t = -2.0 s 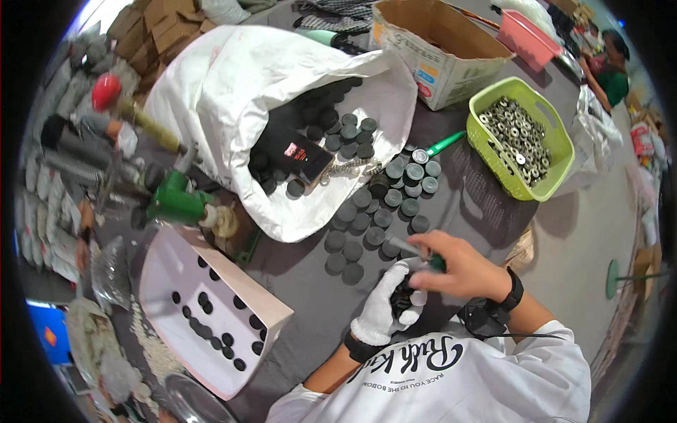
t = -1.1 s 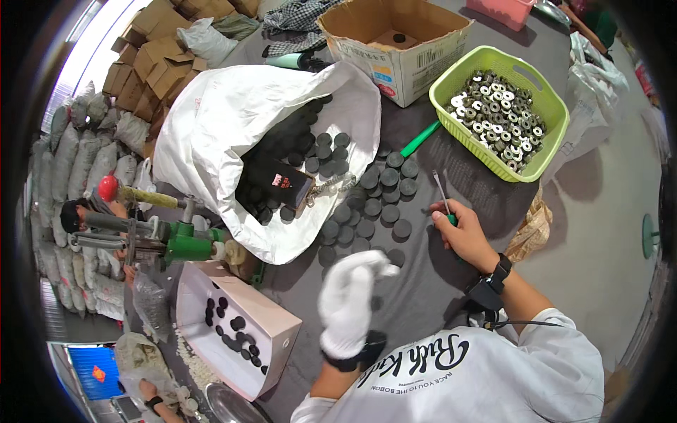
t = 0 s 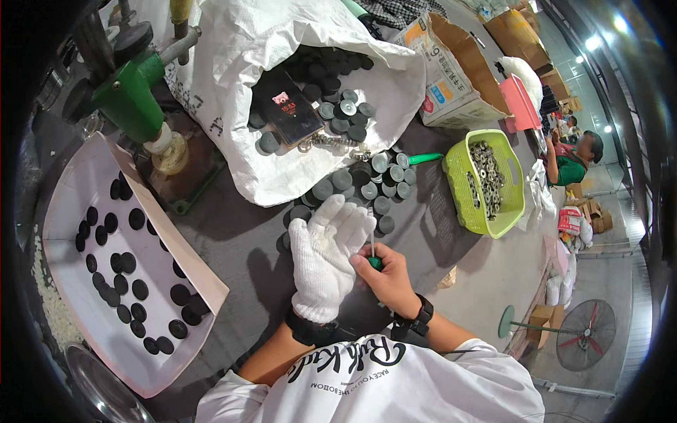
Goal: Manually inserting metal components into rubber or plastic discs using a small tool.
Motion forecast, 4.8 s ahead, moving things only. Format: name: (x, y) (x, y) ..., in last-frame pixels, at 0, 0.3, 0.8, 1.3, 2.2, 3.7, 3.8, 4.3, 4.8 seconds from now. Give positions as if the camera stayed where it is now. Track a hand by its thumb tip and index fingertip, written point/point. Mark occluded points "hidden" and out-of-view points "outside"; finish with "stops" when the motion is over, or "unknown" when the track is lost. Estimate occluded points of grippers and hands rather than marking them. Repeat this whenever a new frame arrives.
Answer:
green-handled screwdriver: (374, 260) (378, 280) (371, 182) (389, 258) (438, 295) (425, 290) (420, 288) (427, 291) (432, 278)
black disc with metal insert: hidden hidden hidden (374, 251) hidden (383, 275) (376, 268) (378, 276) hidden
left hand: (290, 221)/(339, 200) (307, 242)/(358, 205) (323, 222)/(357, 230) (351, 229)/(375, 227) (380, 244)/(397, 272) (386, 252)/(398, 273) (377, 248)/(393, 269) (383, 248)/(396, 260) (393, 251)/(400, 263)
right hand: (353, 259)/(354, 260) (360, 284)/(365, 291) (360, 182)/(368, 163) (376, 262)/(378, 239) (445, 310)/(426, 287) (430, 289)/(409, 287) (425, 302)/(409, 279) (436, 308)/(413, 285) (436, 289)/(426, 274)

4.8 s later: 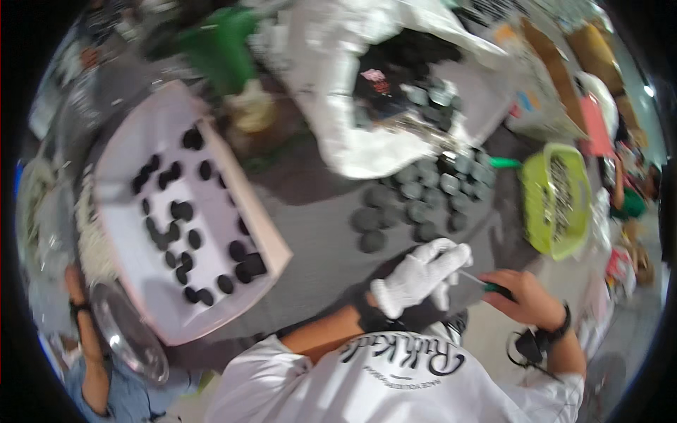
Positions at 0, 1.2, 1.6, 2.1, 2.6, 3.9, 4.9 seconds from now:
green-handled screwdriver: (490, 287) (474, 297) (472, 302) (462, 281) (469, 259) (452, 206) (471, 294)
black disc with metal insert: hidden (444, 260) (444, 279) (443, 300) hidden hidden hidden
left hand: (461, 250)/(464, 264) (446, 232)/(465, 237) (459, 283)/(455, 282) (463, 312)/(443, 302) (462, 292)/(454, 295) (451, 261)/(452, 257) (443, 238)/(455, 249)
right hand: (491, 298)/(486, 280) (473, 313)/(471, 285) (471, 306)/(478, 297) (468, 277)/(476, 270) (470, 244)/(476, 244) (443, 208)/(458, 187) (466, 309)/(465, 280)

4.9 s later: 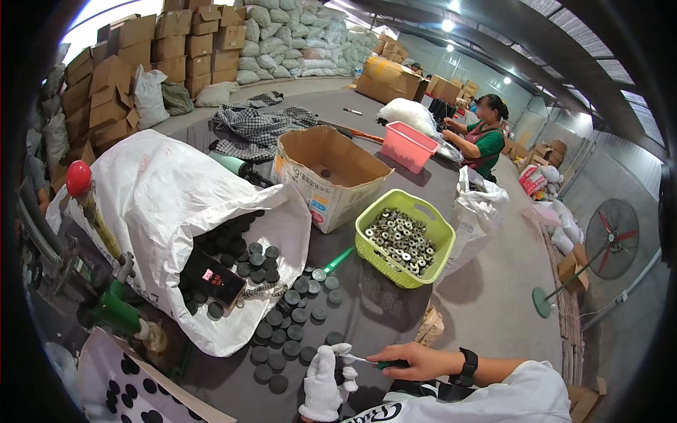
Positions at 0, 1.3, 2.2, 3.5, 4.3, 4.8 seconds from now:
green-handled screwdriver: (381, 364) (368, 388) (376, 376) (376, 356) (387, 355) (373, 367)
black disc with metal insert: (340, 363) (323, 374) hidden hidden (373, 375) (365, 378)
left hand: (324, 348)/(344, 347) (289, 359)/(320, 364) (330, 351)/(335, 349) (359, 359)/(363, 365) (386, 374)/(379, 368) (377, 374)/(374, 370)
right hand: (386, 375)/(367, 359) (367, 381)/(344, 382) (375, 372)/(357, 368) (395, 353)/(367, 358) (400, 351)/(384, 361) (392, 364)/(369, 372)

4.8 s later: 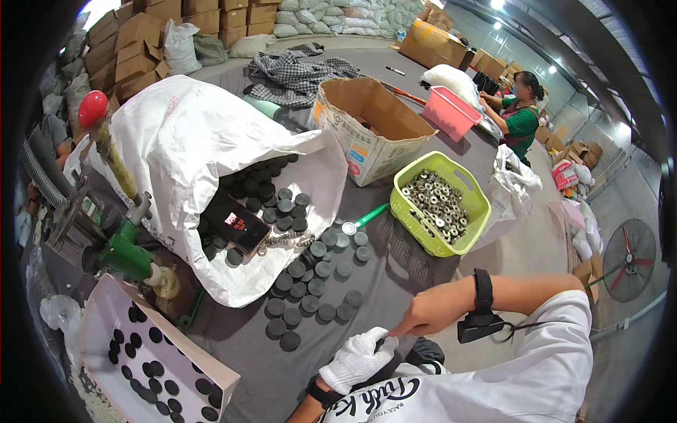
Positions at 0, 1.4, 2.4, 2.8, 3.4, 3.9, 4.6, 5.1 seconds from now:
green-handled screwdriver: (389, 334) (394, 330) (357, 336) (363, 335) (371, 323) (364, 321) (375, 315) (375, 316)
left hand: (392, 343)/(388, 337) (386, 337)/(386, 340) (311, 313)/(344, 308) (317, 317)/(341, 296) (350, 320)/(364, 317) (355, 323)/(354, 313) (349, 317)/(352, 306) (347, 317)/(358, 306)
right hand: (410, 334)/(385, 339) (398, 335)/(411, 321) (345, 347)/(336, 326) (353, 346)/(342, 323) (366, 338)/(345, 309) (347, 340)/(338, 305) (365, 323)/(352, 299) (361, 328)/(353, 313)

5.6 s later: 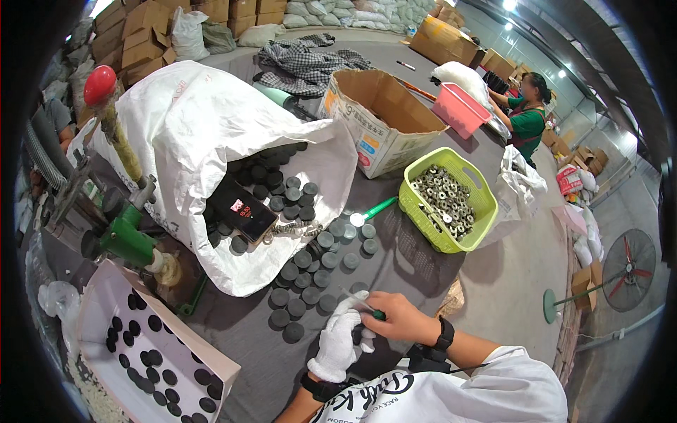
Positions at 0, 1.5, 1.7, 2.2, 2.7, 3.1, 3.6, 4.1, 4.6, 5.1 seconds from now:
green-handled screwdriver: (376, 313) (374, 309) (374, 309) (375, 310) (369, 305) (384, 317) (390, 336) (394, 340) stops
left hand: (358, 317)/(371, 308) (347, 309)/(358, 298) (348, 309)/(361, 298) (348, 314)/(362, 301) (348, 312)/(355, 295) (337, 307)/(352, 299) (329, 302)/(355, 302) (363, 310)/(371, 313) (366, 313)/(374, 318) (357, 306)/(357, 305)
right hand: (364, 320)/(360, 309) (359, 315)/(352, 303) (356, 314)/(351, 307) (357, 320)/(349, 313) (351, 309)/(346, 307) (378, 323)/(366, 298) (388, 342)/(368, 323) (389, 340)/(369, 325) (391, 350)/(371, 334) (389, 338)/(369, 326)

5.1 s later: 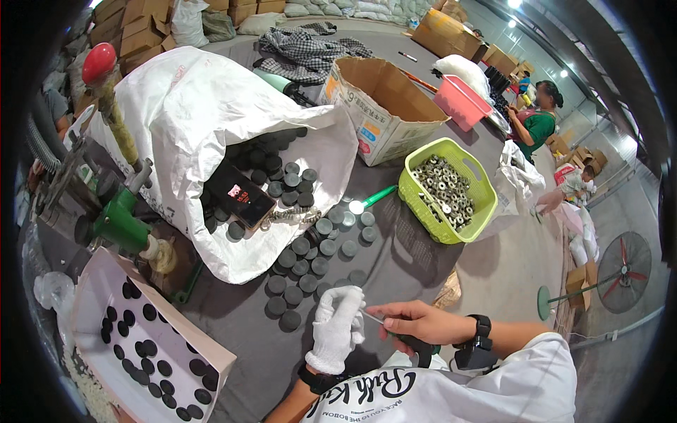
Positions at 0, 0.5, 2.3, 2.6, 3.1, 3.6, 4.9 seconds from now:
green-handled screwdriver: (394, 332) (394, 340) (380, 320) (370, 312) (374, 323) (396, 333) (351, 304)
black disc with metal insert: hidden hidden (355, 321) (344, 311) (344, 305) hidden hidden
left hand: (355, 294)/(354, 293) (364, 302)/(359, 299) (355, 301)/(370, 317) (328, 289)/(362, 300) (330, 288)/(351, 289) (350, 291)/(358, 296) (304, 285)/(330, 284)
right hand: (387, 327)/(366, 315) (382, 330)/(364, 320) (395, 321)/(391, 312) (377, 321)/(385, 315) (372, 326)/(375, 332) (382, 320)/(369, 316) (349, 314)/(354, 305)

